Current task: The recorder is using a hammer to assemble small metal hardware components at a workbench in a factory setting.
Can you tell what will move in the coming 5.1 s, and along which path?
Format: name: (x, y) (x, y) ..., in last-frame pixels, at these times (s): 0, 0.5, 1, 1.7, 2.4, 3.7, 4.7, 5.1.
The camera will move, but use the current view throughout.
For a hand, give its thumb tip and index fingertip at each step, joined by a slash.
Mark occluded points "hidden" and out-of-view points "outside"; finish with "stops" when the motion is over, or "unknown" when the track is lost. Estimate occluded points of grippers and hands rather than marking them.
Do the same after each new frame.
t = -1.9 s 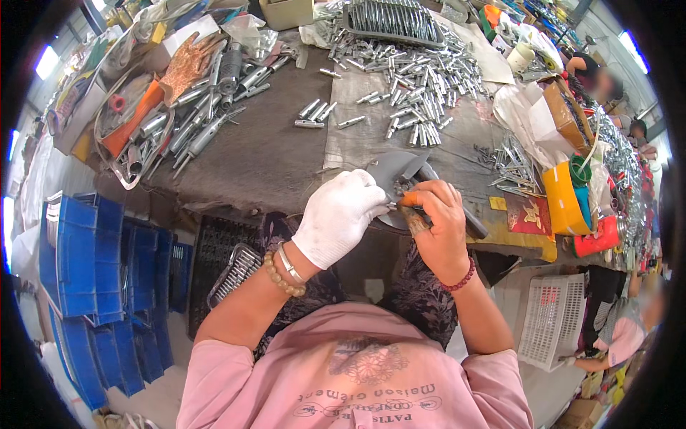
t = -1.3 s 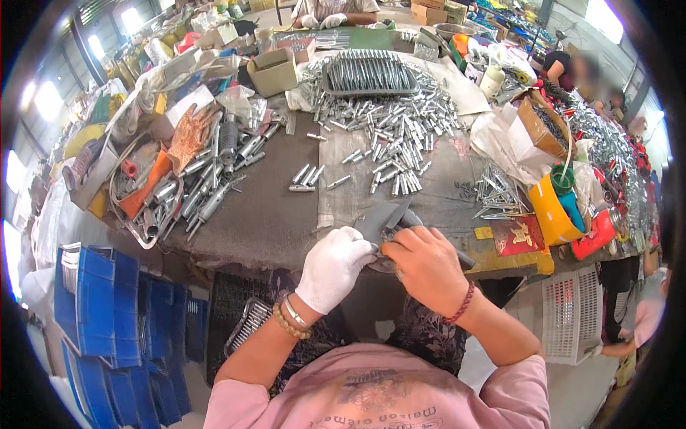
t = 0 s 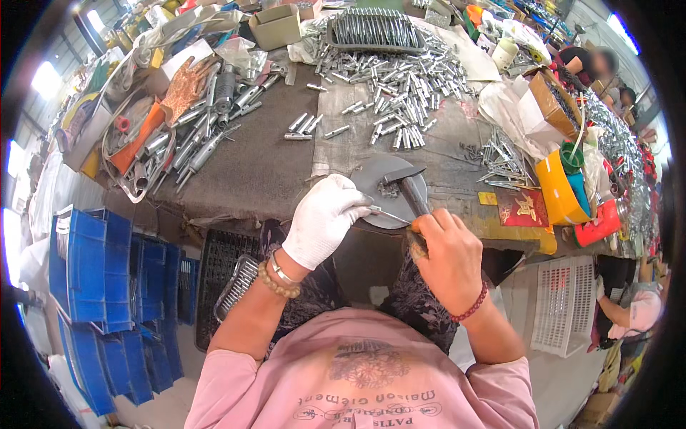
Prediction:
dark hammer: (414, 196) (427, 210) stops
metal sleeve with thin rod: (382, 212) (378, 224) (371, 217) (220, 263) hidden hidden hidden hidden
silver metal sleeve: (298, 137) (298, 137) (298, 137) (298, 137) (298, 137) (298, 137) (298, 137) (335, 136)
left hand: (364, 212)/(364, 207) (362, 218)/(368, 203) (358, 225)/(349, 196) (217, 261)/(207, 240) (227, 316)/(223, 310) (277, 151)/(258, 130) (310, 93)/(321, 86) (329, 149)/(332, 134)
right hand: (419, 245)/(418, 227) (402, 252)/(402, 238) (380, 262)/(384, 243) (370, 231)/(365, 198) (373, 217)/(388, 173) (345, 222)/(362, 191) (350, 228)/(358, 199) (352, 232)/(358, 198)

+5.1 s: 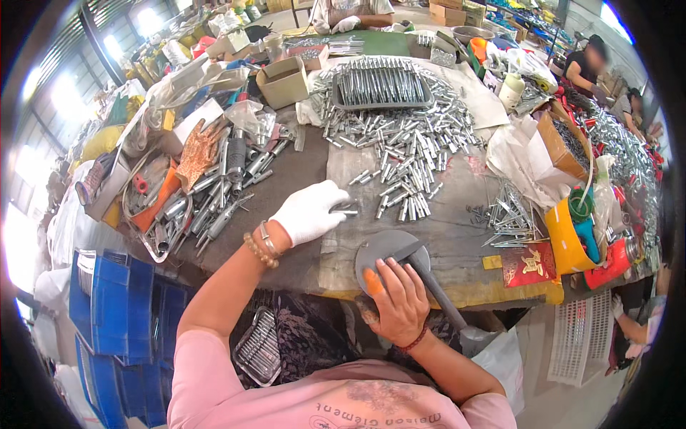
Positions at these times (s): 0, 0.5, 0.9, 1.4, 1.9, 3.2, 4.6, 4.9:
silver metal sleeve: (343, 212) (349, 241) stops
silver metal sleeve: hidden hidden hidden (313, 196) (358, 224) stops
small bunch of silver sleeves: (319, 198) (319, 198) (319, 198) (321, 196) (371, 219) stops
left hand: (340, 217)/(343, 200) (326, 158)/(327, 146) (314, 154)/(318, 143) (317, 210)/(316, 179) (332, 226)/(332, 210) (372, 289)/(373, 277) stops
right hand: (360, 301)/(366, 271) (367, 297)/(367, 272) (369, 296)/(367, 275) (368, 295)/(372, 277) (368, 296)/(369, 272) (507, 251)/(506, 239) (412, 291)/(409, 287) (410, 287)/(405, 284)

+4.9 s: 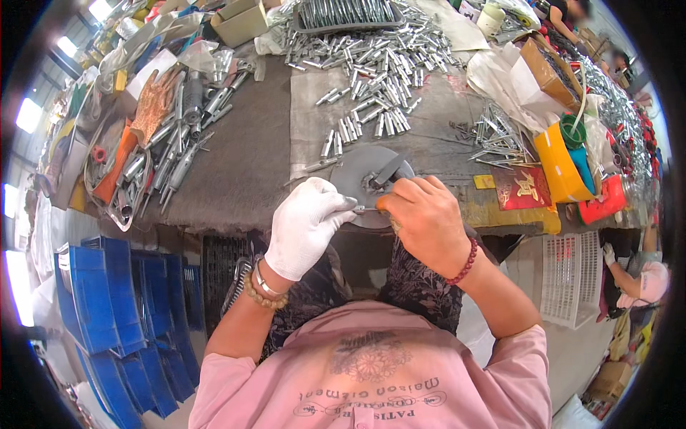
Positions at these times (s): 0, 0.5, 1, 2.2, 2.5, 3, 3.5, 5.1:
dark hammer: (394, 174) (394, 174) (394, 174) (394, 174) (394, 174) (394, 174) (415, 181) (395, 188)
thin metal rod: (372, 209) (384, 207) (386, 208) hidden hidden hidden (383, 209) (362, 251)
left hand: (347, 217)/(346, 204) (347, 220)/(346, 208) (345, 220)/(344, 207) (347, 218)/(347, 207) (347, 220)/(349, 208) (344, 222)/(345, 208) (348, 213)/(348, 204) (343, 239)/(327, 206)
right hand: (391, 212)/(385, 209) (472, 155)/(464, 142) (461, 145)/(454, 139) (372, 204)/(353, 187) (377, 211)/(364, 167) (358, 221)/(327, 191) (428, 205)/(417, 168) (367, 281)/(356, 259)

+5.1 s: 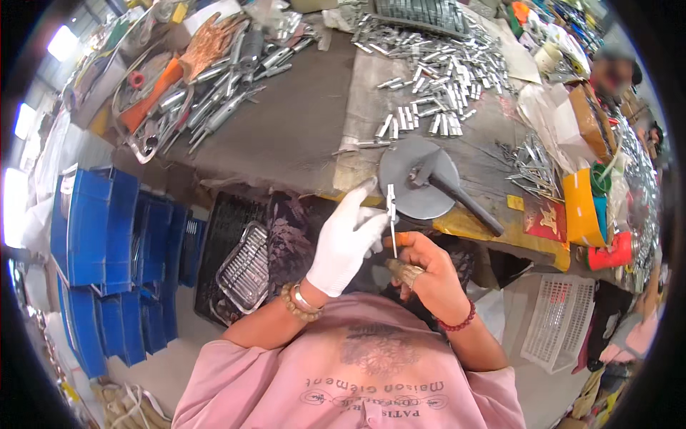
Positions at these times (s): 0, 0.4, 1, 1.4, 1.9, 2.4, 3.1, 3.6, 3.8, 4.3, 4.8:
silver metal sleeve: (391, 201) (288, 204) hidden hidden hidden hidden hidden hidden hidden hidden hidden
silver metal sleeve: (373, 144) (373, 144) (373, 144) (373, 144) (373, 144) (370, 119) (406, 196) (396, 195) (398, 195) (396, 192) (396, 201)
thin metal rod: hidden hidden hidden hidden hidden hidden (437, 205) (418, 204) (420, 206) (417, 199) (413, 205)
left hand: (380, 221)/(369, 186) (293, 225)/(275, 199) (234, 281)/(226, 274) (218, 278)/(217, 276) (287, 164)/(285, 150) (359, 141)/(363, 113) (398, 203)/(398, 192) (387, 205)/(389, 190) (389, 201)/(392, 186) (387, 200)/(391, 187) (387, 209)/(384, 199)
right hand: (392, 269)/(385, 245) (434, 229)/(430, 199) (445, 217)/(440, 191) (446, 215)/(441, 191) (420, 243)/(415, 221) (518, 206)/(522, 191) (453, 222)/(451, 210) (437, 219)/(434, 207) (438, 220)/(435, 211) (436, 213)/(434, 203) (434, 218)/(428, 204)

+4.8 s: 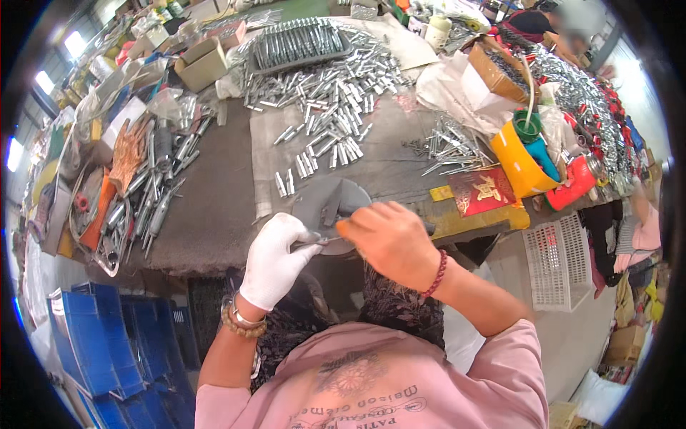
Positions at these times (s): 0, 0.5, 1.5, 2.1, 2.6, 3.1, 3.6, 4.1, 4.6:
right hand: (360, 241)/(347, 232) (422, 148)/(418, 147) (346, 239)/(331, 232) (346, 244)/(335, 237) (358, 228)/(338, 222) (351, 227)/(334, 217) (355, 226)/(335, 220) (354, 227)/(334, 219) (337, 236)/(327, 223)

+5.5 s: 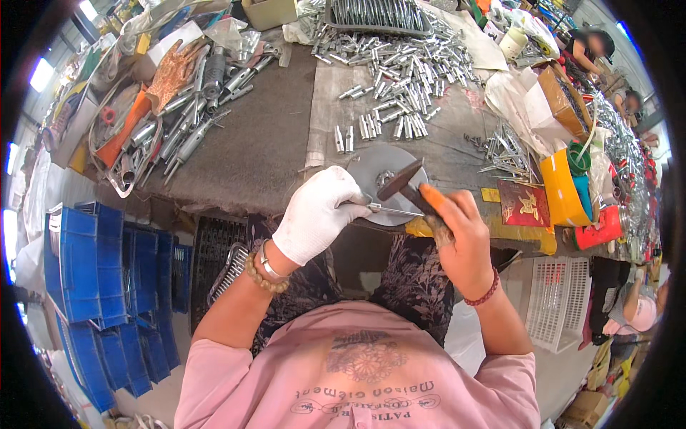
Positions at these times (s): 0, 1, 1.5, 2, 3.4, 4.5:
dark hammer: (418, 198) (419, 183) stops
silver metal sleeve: (372, 206) (362, 210) (199, 266) hidden hidden hidden
thin metal rod: (403, 212) (369, 247) hidden hidden hidden hidden
silver metal sleeve: (339, 138) (339, 138) (339, 138) (339, 138) (341, 139) (367, 199)
left hand: (361, 214)/(357, 203) (361, 231)/(345, 196) (206, 273)/(198, 263) (220, 304)/(215, 302) (326, 158)/(327, 140) (362, 207)/(363, 196)
right hand: (437, 224)/(422, 190) (375, 277)/(373, 254) (409, 215)/(405, 180) (416, 212)/(412, 179) (502, 206)/(504, 192) (495, 188)/(486, 175)

